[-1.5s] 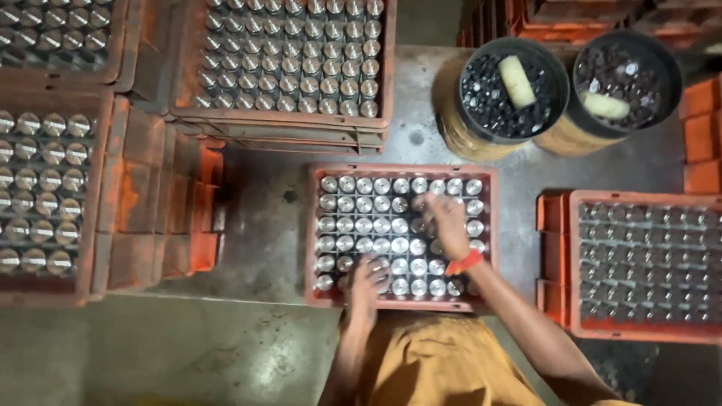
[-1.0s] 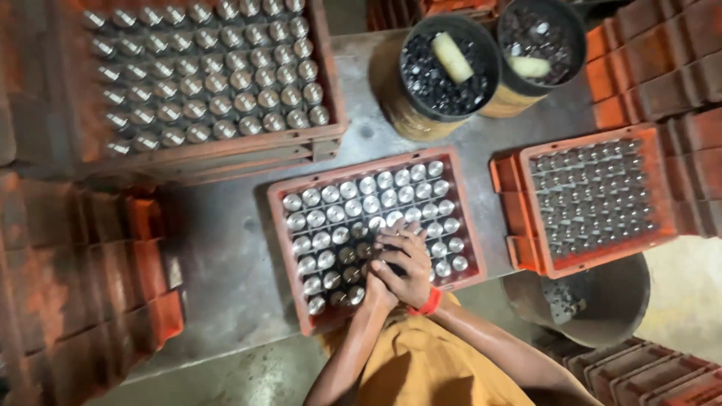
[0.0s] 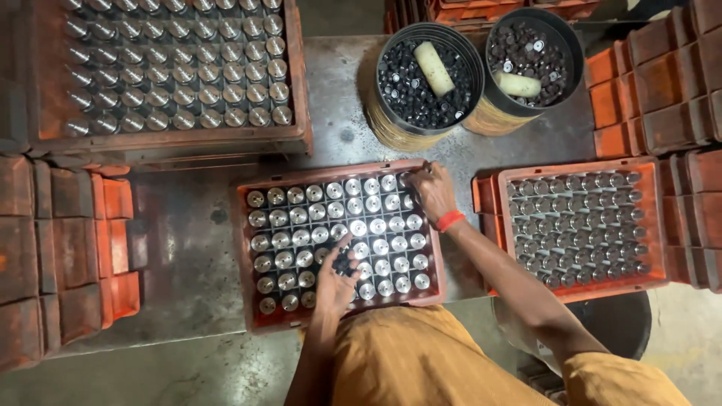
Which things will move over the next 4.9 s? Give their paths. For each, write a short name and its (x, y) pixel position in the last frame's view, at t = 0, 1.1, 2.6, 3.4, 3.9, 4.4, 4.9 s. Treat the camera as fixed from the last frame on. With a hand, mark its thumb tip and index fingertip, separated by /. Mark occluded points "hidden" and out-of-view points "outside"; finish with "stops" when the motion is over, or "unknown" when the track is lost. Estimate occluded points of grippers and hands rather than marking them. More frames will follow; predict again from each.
handful of small black plastic caps: (343, 263) (348, 270) (360, 274) (352, 281) (372, 302) (369, 295) (371, 293)
left hand: (335, 249)/(349, 238) (339, 251)/(354, 244) (363, 254)/(369, 243) (345, 262)/(360, 259) (371, 275)/(386, 274) (367, 275)/(382, 275) (363, 273)/(380, 277)
right hand: (413, 184)/(405, 178) (419, 205)/(413, 193) (401, 233)/(403, 213) (412, 242)/(407, 232) (410, 273)/(410, 262) (412, 263)/(413, 247) (421, 283)/(419, 271)

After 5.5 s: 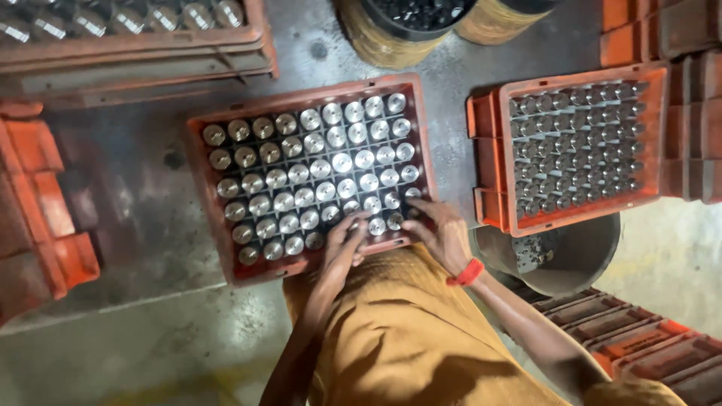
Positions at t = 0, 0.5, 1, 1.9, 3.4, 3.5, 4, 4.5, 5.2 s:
handful of small black plastic caps: (354, 237) (330, 224) (337, 211) (356, 219) (342, 231) (344, 227) (342, 228) (349, 229) (338, 246)
left hand: (364, 225)/(372, 221) (324, 207)/(334, 203) (345, 198)/(348, 186) (349, 210)/(350, 193) (335, 214)/(343, 216) (337, 206)/(348, 210) (351, 215)/(355, 209) (356, 217)/(364, 212) (338, 222)/(342, 220)
right hand: (406, 229)/(407, 206) (382, 112)/(382, 102) (357, 186)/(356, 172) (361, 210)/(353, 201) (381, 180)/(374, 172) (377, 179)/(375, 172) (394, 202)/(391, 190) (380, 223)/(379, 201) (392, 229)/(381, 215)

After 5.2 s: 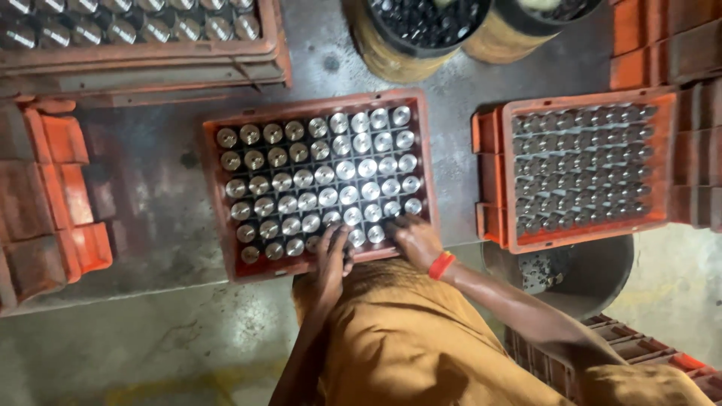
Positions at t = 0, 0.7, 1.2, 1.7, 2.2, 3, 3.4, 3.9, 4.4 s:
handful of small black plastic caps: hidden hidden (397, 9) (396, 167) (343, 223) (318, 230) (339, 232) (331, 236) (349, 220)
left hand: (345, 229)/(349, 228) (331, 273)/(335, 265) (336, 304)/(337, 297) (362, 239)/(366, 225) (328, 200)/(349, 189) (305, 210)/(318, 206) (331, 210)/(338, 192) (323, 219)/(335, 216) (338, 207)/(342, 199)
right hand: (398, 240)/(388, 226) (377, 28)/(375, 12) (378, 8)/(382, 1) (389, 136)/(389, 150) (317, 216)/(320, 211) (372, 117)/(362, 107) (360, 183)/(356, 173) (373, 143)/(366, 136) (360, 200)/(357, 184)

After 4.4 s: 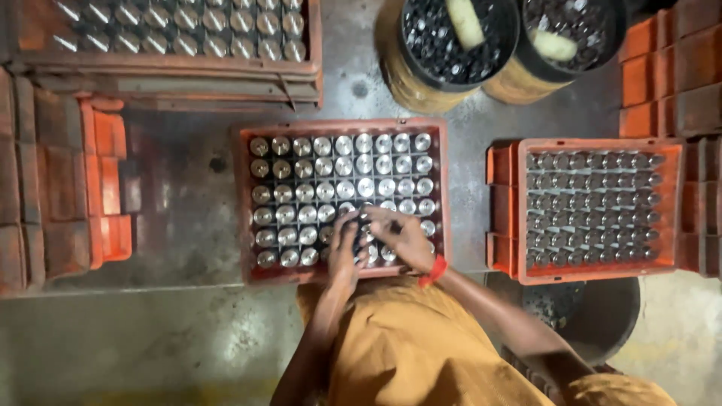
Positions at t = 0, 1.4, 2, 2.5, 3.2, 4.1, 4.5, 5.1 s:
handful of small black plastic caps: (360, 240) (342, 268) (369, 271) (346, 270) (358, 267) (329, 259) (328, 255) (363, 266)
left hand: (351, 227)/(354, 220) (338, 249)/(346, 246) (372, 252)/(375, 254) (337, 251)/(351, 250) (358, 247)/(366, 243) (323, 243)/(333, 239) (318, 239)/(335, 234) (378, 249)/(392, 246)
right hand: (374, 221)/(372, 207) (395, 221)/(387, 210) (379, 260)/(372, 257) (395, 241)/(386, 229) (397, 252)/(397, 243) (377, 190)/(378, 180) (376, 145)/(375, 136) (377, 269)/(373, 257)

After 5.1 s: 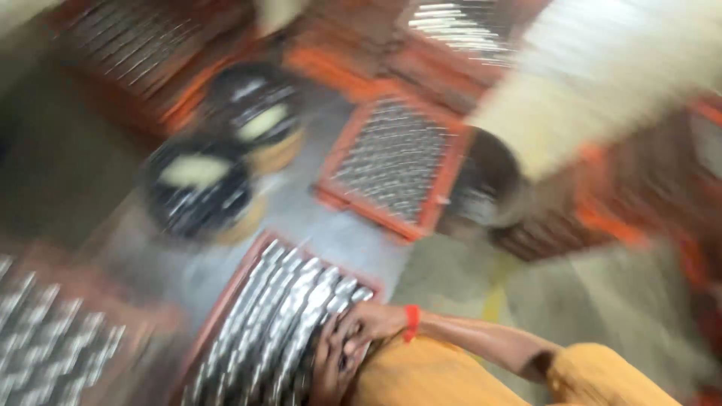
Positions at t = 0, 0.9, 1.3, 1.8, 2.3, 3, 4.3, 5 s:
handful of small black plastic caps: (344, 355) (313, 350) (321, 368) (333, 359) (330, 377) (342, 373) (343, 382) (342, 401)
left hand: (336, 333)/(343, 315) (293, 341)/(298, 333) (303, 370)/(303, 358) (321, 355)/(316, 345) (308, 373)/(310, 360) (325, 372)/(321, 364) (323, 380)/(328, 369) (316, 393)/(319, 381)
right hand: (347, 350)/(337, 346) (315, 304)/(307, 296) (265, 301)/(251, 306) (327, 351)/(315, 350) (298, 304)/(281, 311) (323, 311)/(304, 313) (335, 320)/(321, 326) (353, 330)/(344, 327)

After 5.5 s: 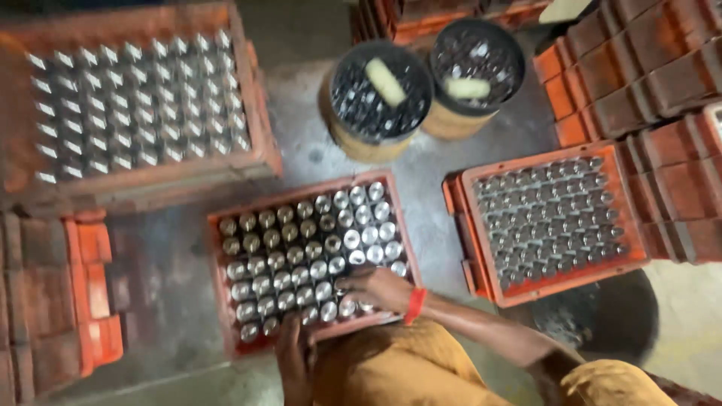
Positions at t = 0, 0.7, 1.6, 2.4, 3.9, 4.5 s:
handful of small black plastic caps: hidden (362, 135) (351, 306) (299, 310) (305, 314) (305, 333)
left hand: (294, 325)/(298, 317) outside (349, 322)/(354, 303) (288, 296)/(301, 293) (295, 295)/(303, 289) (294, 317)/(306, 313)
right hand: (356, 295)/(342, 280) (352, 140)/(360, 140) (343, 307)/(341, 303) (324, 211)/(322, 203) (325, 232)/(319, 214) (337, 254)/(334, 245)

